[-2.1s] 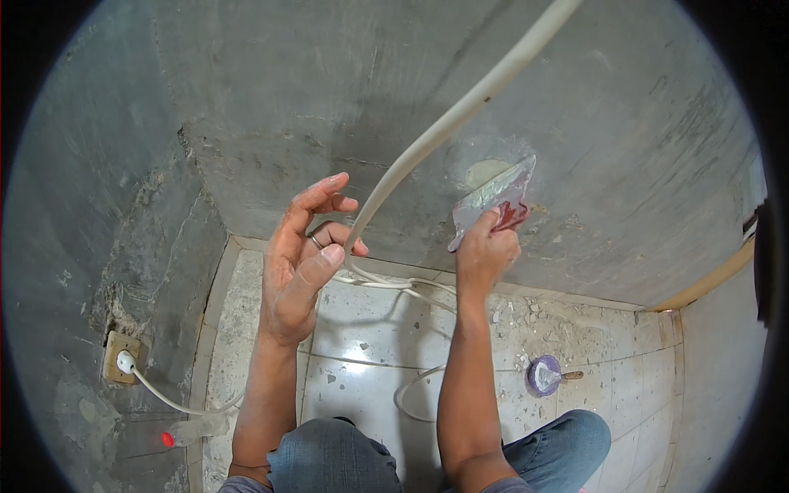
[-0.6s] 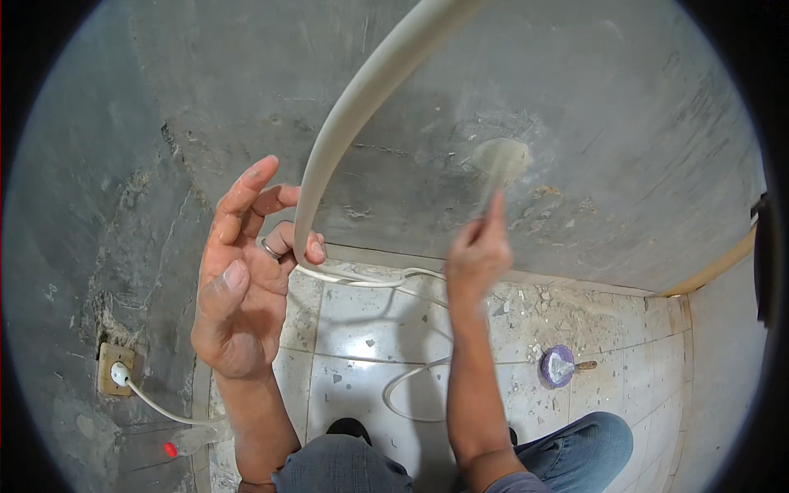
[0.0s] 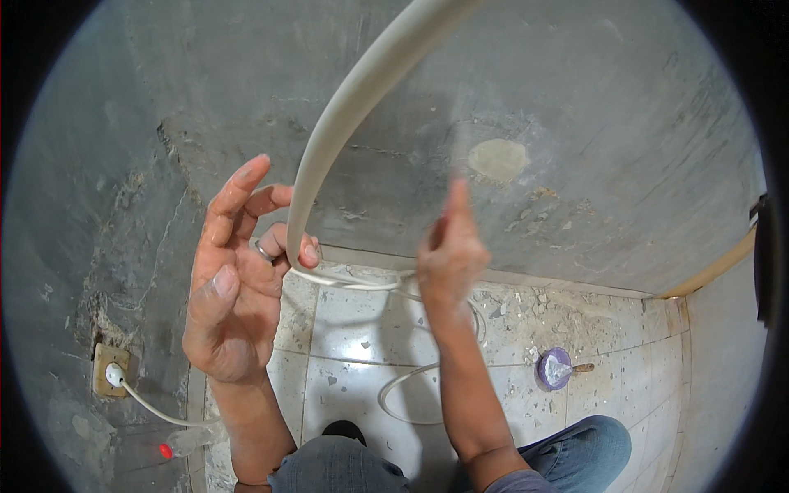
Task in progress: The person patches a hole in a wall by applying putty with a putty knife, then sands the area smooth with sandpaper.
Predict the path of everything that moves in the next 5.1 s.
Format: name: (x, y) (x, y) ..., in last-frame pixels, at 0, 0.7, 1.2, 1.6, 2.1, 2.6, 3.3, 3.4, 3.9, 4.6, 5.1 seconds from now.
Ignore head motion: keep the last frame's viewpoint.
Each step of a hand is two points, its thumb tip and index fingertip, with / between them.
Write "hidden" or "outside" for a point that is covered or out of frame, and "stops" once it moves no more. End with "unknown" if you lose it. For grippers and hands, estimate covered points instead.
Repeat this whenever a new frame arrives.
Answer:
wide red plastic scraper: (456, 173) (479, 227) (533, 184) (407, 146) (506, 165) (543, 186) (523, 161) (501, 148) (519, 181) (497, 191) (417, 218)
white power cable: (295, 261) (295, 258) (292, 257) (294, 255) (302, 268) (299, 272) (299, 271) (297, 270) (301, 270) (309, 273) (323, 276)
left hand: (226, 277)/(260, 168) (226, 279)/(258, 170) (219, 280)/(253, 171) (217, 281)/(257, 167) (225, 289)/(257, 168) (221, 291)/(255, 173) (223, 290)/(252, 169) (222, 289)/(252, 169) (225, 292)/(251, 168) (231, 290)/(257, 166) (244, 293)/(267, 163)
right hand: (438, 217)/(459, 181) (489, 237)/(484, 235) (500, 201)/(511, 196) (387, 181)/(416, 150) (486, 196)/(505, 170) (515, 213)/(536, 186) (499, 200)/(522, 163) (484, 193)/(508, 157) (499, 202)/(521, 173) (486, 221)/(501, 187) (422, 239)/(419, 203)

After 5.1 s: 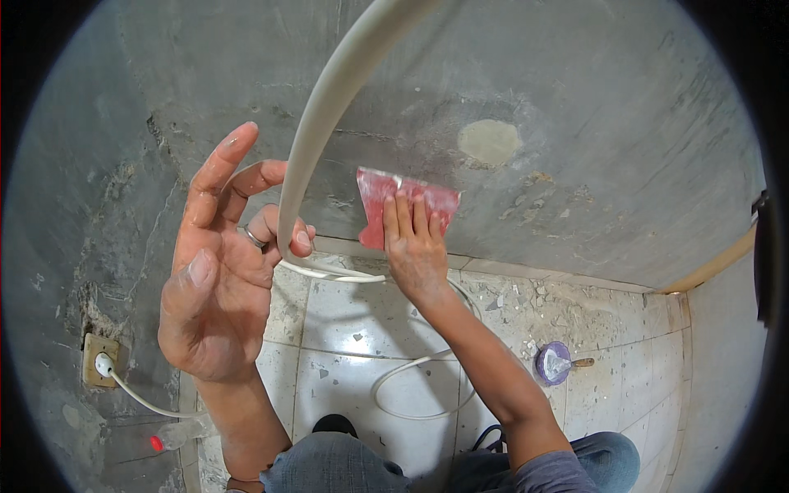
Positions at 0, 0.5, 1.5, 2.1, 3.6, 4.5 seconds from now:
wide red plastic scraper: (406, 203) (502, 145) (522, 154) (484, 225) (534, 163) (497, 201)
left hand: (195, 264)/(238, 142) (200, 262)/(243, 142) (204, 259)/(240, 141) (207, 259)/(240, 141) (223, 259)/(239, 150) (242, 256)/(248, 139)
right hand: (412, 225)/(407, 189) (490, 179)/(505, 142) (504, 196)/(525, 162) (504, 239)/(506, 217) (502, 169)/(545, 171) (490, 234)/(507, 201)

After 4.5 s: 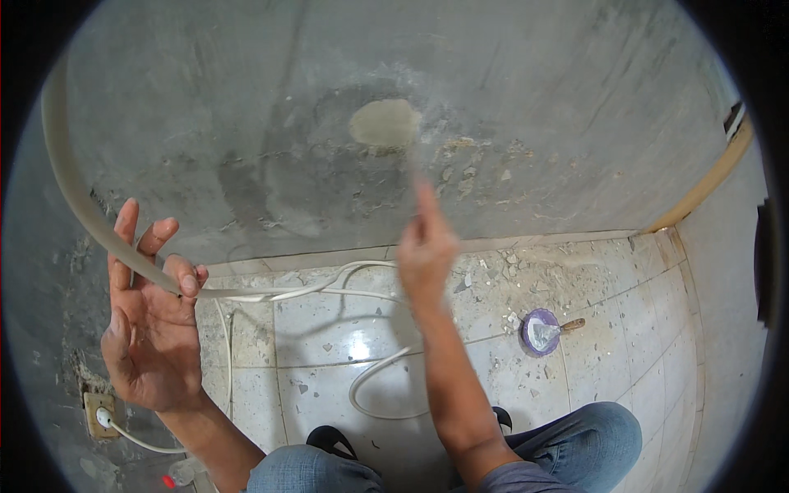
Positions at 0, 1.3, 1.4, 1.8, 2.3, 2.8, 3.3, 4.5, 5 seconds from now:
wide red plastic scraper: (414, 182) (428, 131) (410, 115) (369, 182) (325, 228) (403, 241) (296, 216) (385, 184) (470, 190)
white power cable: (180, 290) (234, 286) (240, 282) (235, 285) (229, 290) (217, 286) (178, 295) (221, 284) (221, 284)
left hand: (121, 313)/(135, 209) (111, 320)/(138, 215) (113, 319)/(141, 212) (113, 319)/(140, 213) (115, 320)/(139, 208) (114, 325)/(137, 211) (110, 332)/(121, 225) (218, 412)/(188, 350) (516, 298)/(486, 237)
right hand: (417, 218)/(424, 181) (408, 178)/(419, 138) (408, 161)/(415, 119) (373, 218)/(374, 175) (331, 251)/(315, 224) (410, 247)/(414, 237) (304, 235)/(310, 233) (430, 173)/(418, 157) (519, 193)/(491, 182)

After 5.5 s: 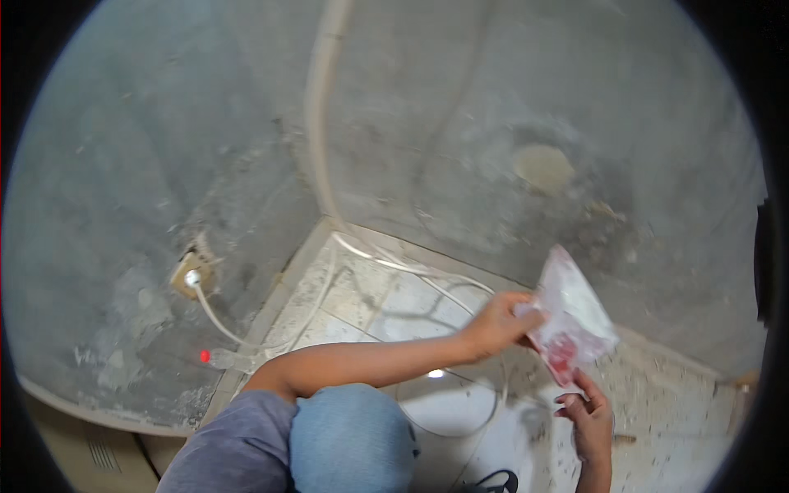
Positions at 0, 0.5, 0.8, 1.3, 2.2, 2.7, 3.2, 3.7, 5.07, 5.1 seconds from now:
wide red plastic scraper: (570, 316) (534, 316) (515, 337) (521, 342) (525, 349) (521, 345) (519, 342) (537, 354) (528, 355) (527, 355)
metal putty knife with wooden handle: (619, 439) (619, 439) (605, 437) (605, 435) (602, 434) (587, 436) (577, 439) (594, 411) (601, 346) (598, 345)
small purple putty bowl: (593, 428) (593, 428) (593, 428) (593, 428) (594, 423) (588, 417) stops
left hand: (542, 312)/(545, 319) (513, 298)/(517, 290) (509, 308)/(510, 306) (516, 314)/(519, 316) (524, 321)/(525, 322) (517, 315)/(519, 320) (515, 311)/(517, 317) (530, 329)/(533, 331) stops
right hand: (576, 395)/(581, 374) (633, 446)/(639, 440) (612, 446)/(616, 439) (608, 444)/(611, 441) (597, 447)/(606, 441) (583, 448)/(590, 444) (577, 450)/(578, 448) (585, 428)/(592, 416) (603, 375)/(608, 356) (600, 374)/(606, 356)

